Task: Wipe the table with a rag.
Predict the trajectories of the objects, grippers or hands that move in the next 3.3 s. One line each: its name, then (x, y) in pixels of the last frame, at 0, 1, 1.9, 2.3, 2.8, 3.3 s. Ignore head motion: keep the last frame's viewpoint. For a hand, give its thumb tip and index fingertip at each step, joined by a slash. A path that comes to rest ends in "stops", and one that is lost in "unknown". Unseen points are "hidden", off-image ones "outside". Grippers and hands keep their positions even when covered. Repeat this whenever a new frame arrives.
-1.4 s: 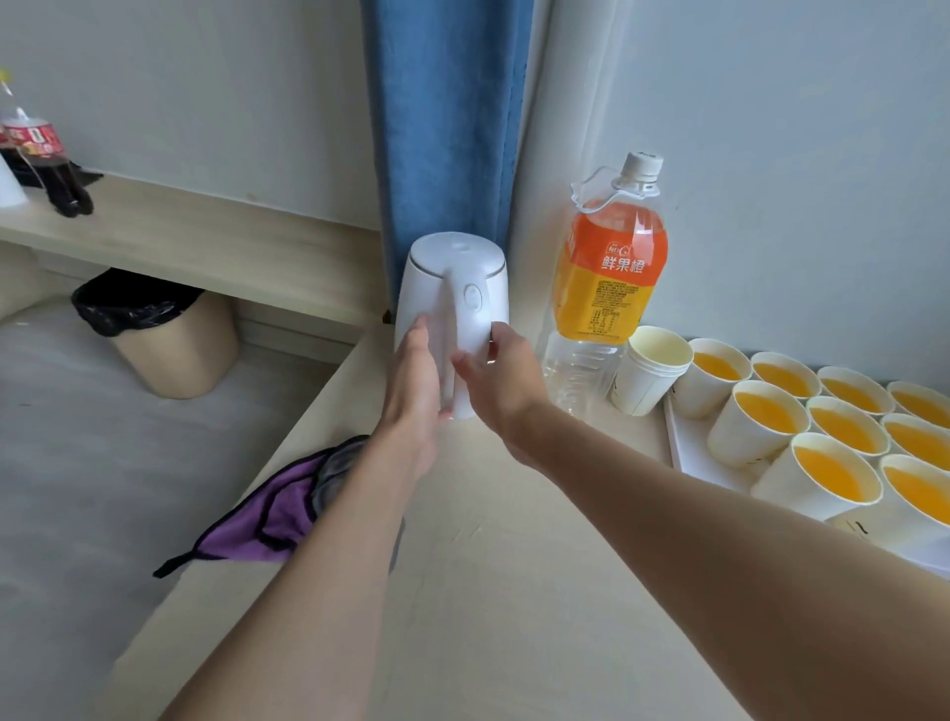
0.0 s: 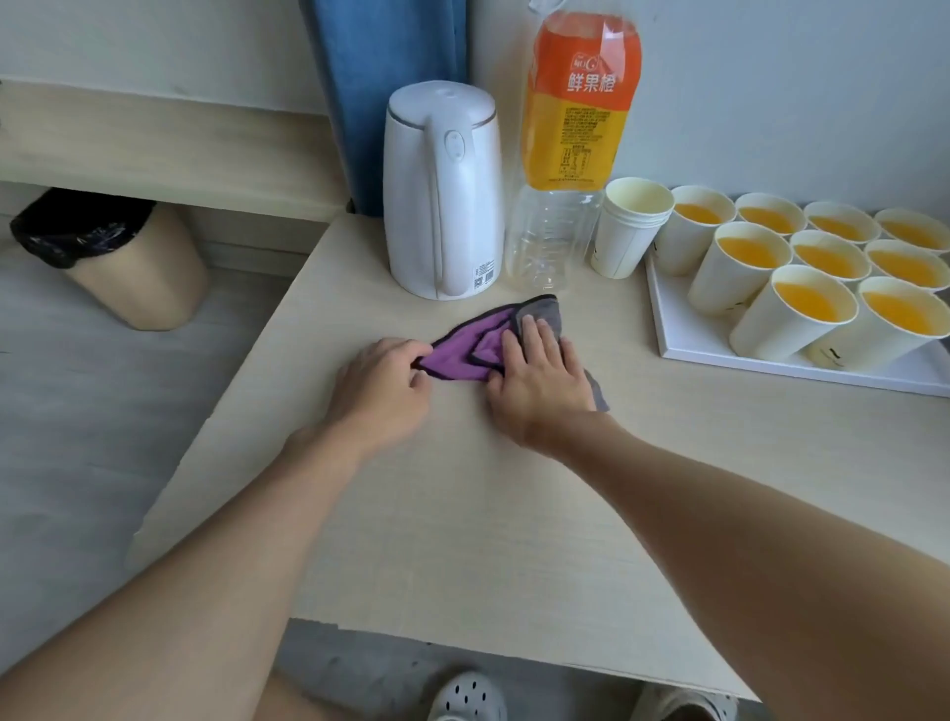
purple and gray rag: (508, 345) outside (921, 568) (691, 436) (545, 369) (449, 390)
left hand: (413, 375)/(428, 346) (727, 602)/(740, 461) (550, 568)/(550, 438) (489, 509)/(493, 408) (461, 460)/(426, 395) (405, 432)/(363, 354)
right hand: (494, 369)/(505, 328) outside (857, 562)/(873, 512) (638, 440)/(665, 402) (528, 389)/(543, 348) (415, 414)/(425, 361)

